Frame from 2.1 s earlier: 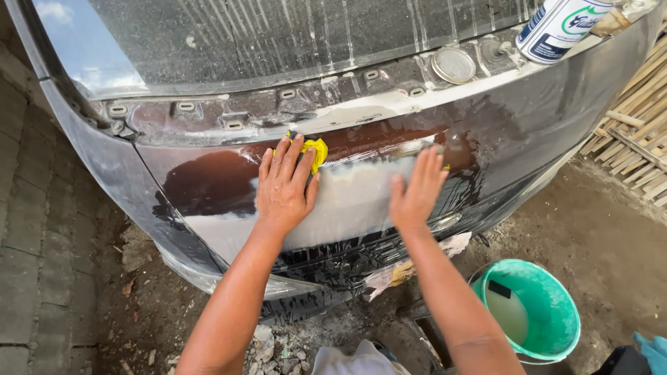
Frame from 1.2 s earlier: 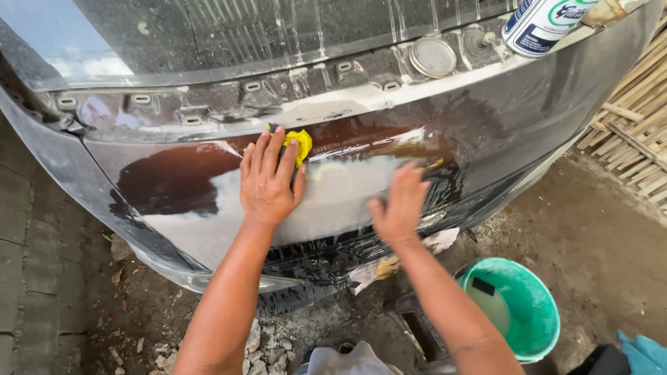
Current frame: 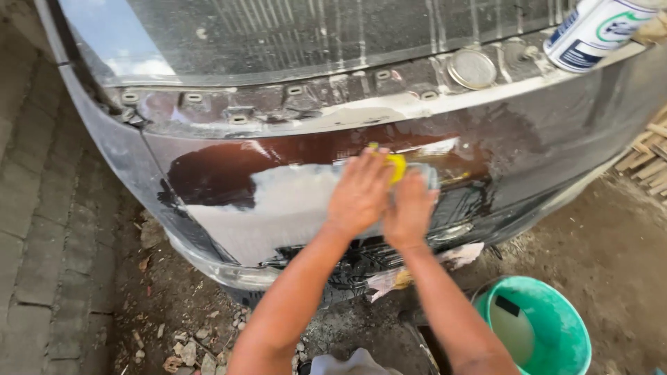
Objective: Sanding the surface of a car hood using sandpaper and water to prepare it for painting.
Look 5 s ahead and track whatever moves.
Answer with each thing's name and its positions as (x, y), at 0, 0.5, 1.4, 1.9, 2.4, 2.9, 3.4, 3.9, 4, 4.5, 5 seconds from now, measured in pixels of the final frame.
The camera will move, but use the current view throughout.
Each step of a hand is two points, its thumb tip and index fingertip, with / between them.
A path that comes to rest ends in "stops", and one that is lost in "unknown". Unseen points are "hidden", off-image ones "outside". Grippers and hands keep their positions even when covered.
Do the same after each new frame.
yellow cloth with dark pad: (391, 167) (259, 146) (259, 148) (253, 148) (239, 156) (238, 157) (240, 161) (241, 161) (243, 162) stops
gray sandpaper piece: (418, 175) (330, 168) (389, 158) (393, 159) (397, 158) (350, 153) (361, 153) (347, 152) (283, 171) (272, 178) (278, 187)
left hand: (384, 194)/(389, 165) (268, 165)/(256, 144) (264, 167)/(254, 146) (262, 166)/(248, 145) (247, 173)/(233, 152) (246, 177)/(234, 156) (247, 180)/(235, 157) (249, 180)/(237, 158) (248, 181)/(237, 159) stops
right hand: (386, 195)/(400, 178) (307, 206)/(333, 170) (355, 188)/(386, 160) (355, 184)/(387, 158) (365, 180)/(395, 157) (316, 182)/(343, 155) (330, 180)/(357, 155) (314, 183)/(340, 154) (265, 212)/(273, 176) (258, 221)/(263, 187) (275, 220)/(293, 179)

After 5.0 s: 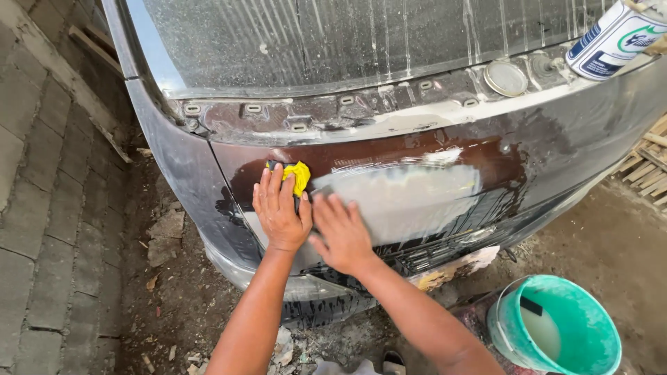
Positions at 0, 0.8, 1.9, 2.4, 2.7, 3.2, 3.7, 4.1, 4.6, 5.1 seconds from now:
yellow cloth with dark pad: (294, 177) (313, 177) (323, 165) (347, 161) (361, 159) stops
gray sandpaper piece: (324, 197) (459, 174) (477, 177) (480, 177) (476, 179) (495, 172) (454, 163) (488, 157) (460, 153) (456, 153)
left hand: (303, 194)/(290, 175) (321, 191)/(311, 175) (330, 180)/(320, 162) (355, 178)/(346, 160) (366, 177)/(361, 157) stops
right hand: (323, 228)/(338, 189) (429, 196)/(452, 171) (443, 197)/(470, 176) (446, 196)/(470, 175) (446, 200)/(466, 177) (453, 196)/(473, 174) (422, 193)/(450, 162) (456, 177)/(481, 157) (432, 179)/(453, 153) (428, 180)/(449, 151)

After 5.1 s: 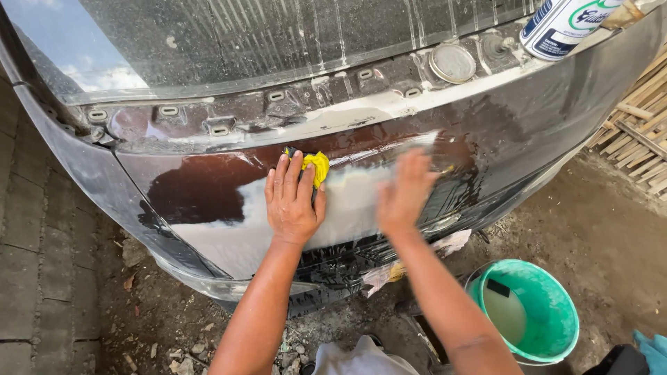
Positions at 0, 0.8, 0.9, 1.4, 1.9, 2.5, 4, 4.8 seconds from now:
yellow cloth with dark pad: (312, 168) (274, 171) (275, 171) (271, 170) (273, 173) (273, 172) (273, 175) (435, 176)
gray sandpaper piece: (414, 155) (325, 184) (408, 166) (394, 172) (351, 181) (412, 174) (311, 186) (452, 165)
left hand: (319, 186)/(309, 166) (286, 186)/(272, 169) (286, 185)/(272, 168) (284, 185)/(269, 167) (284, 187)/(270, 170) (285, 187)/(270, 170) (286, 190)/(270, 172) (421, 197)/(433, 171)
right hand: (384, 185)/(406, 153) (325, 220)/(331, 188) (368, 198)/(378, 173) (369, 204)/(384, 172) (337, 214)/(346, 182) (384, 203)/(401, 172) (310, 224)/(311, 190) (426, 192)/(445, 167)

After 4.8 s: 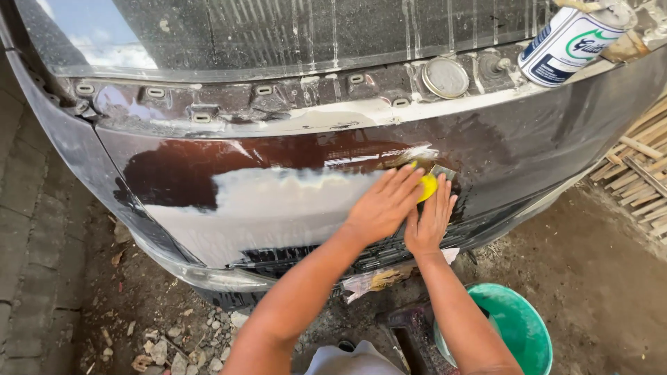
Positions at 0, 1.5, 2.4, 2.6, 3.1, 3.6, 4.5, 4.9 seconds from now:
yellow cloth with dark pad: (422, 185) (231, 176) stops
gray sandpaper piece: (442, 177) (351, 172) (299, 176) (315, 164) (301, 165) (307, 203) (323, 201) (315, 203)
left hand: (406, 204)/(421, 181) (246, 190)/(225, 172) stops
right hand: (414, 201)/(435, 178) (320, 204)/(348, 169) (291, 210)/(310, 171) (295, 217)/(300, 180) (296, 198)/(308, 163) (307, 240)/(303, 204) (311, 238)/(317, 206) (305, 241)/(316, 203)

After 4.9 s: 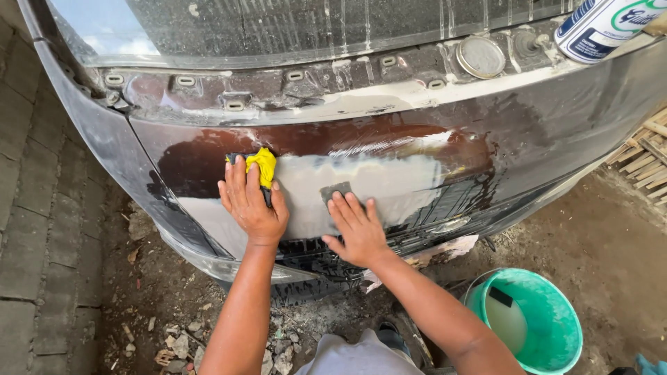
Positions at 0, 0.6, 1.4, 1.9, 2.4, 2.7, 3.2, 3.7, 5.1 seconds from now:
yellow cloth with dark pad: (258, 167) (259, 166) (329, 167) (339, 170) (401, 172) (342, 176) (276, 182) (278, 182) (460, 175)
gray sandpaper piece: (337, 195) (398, 177) (420, 175) (438, 163) (456, 166) (423, 162) (438, 160) (437, 168) (472, 170)
left hand: (273, 183)/(252, 163) (273, 183)/(253, 164) (334, 186)/(324, 162) (344, 190)/(336, 166) (398, 193)/(398, 168) (345, 194)/(335, 170) (294, 194)/(270, 179) (296, 194)/(273, 179) (444, 201)/(455, 176)
right hand: (328, 233)/(337, 195) (373, 206)/(385, 188) (379, 210)/(394, 182) (394, 200)/(414, 168) (423, 198)/(449, 170) (393, 203)/(418, 168) (405, 199)/(428, 163) (407, 207)/(430, 173) (445, 199)/(465, 175)

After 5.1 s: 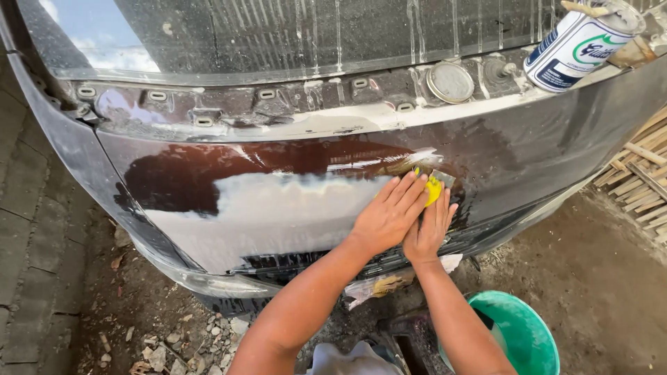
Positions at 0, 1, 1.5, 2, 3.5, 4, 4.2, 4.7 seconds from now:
yellow cloth with dark pad: (427, 189) (242, 179) (337, 165) (218, 187) (209, 186) (211, 187) (218, 187) (226, 187)
gray sandpaper piece: (442, 183) (335, 171) (421, 186) (353, 174) (258, 172) (367, 189) (251, 172) (394, 184)
left hand: (412, 213)/(423, 189) (258, 195)/(235, 177) (338, 189)/(330, 157) (244, 203)/(219, 184) (230, 197)/(203, 183) (230, 199)/(202, 185) (237, 200)/(212, 186) (244, 199)/(219, 184)
right hand: (415, 211)/(435, 188) (314, 211)/(328, 176) (393, 217)/(413, 192) (326, 215)/(345, 181) (263, 215)/(261, 181) (345, 221)/(356, 192) (255, 216)/(245, 187) (369, 214)/(386, 187)

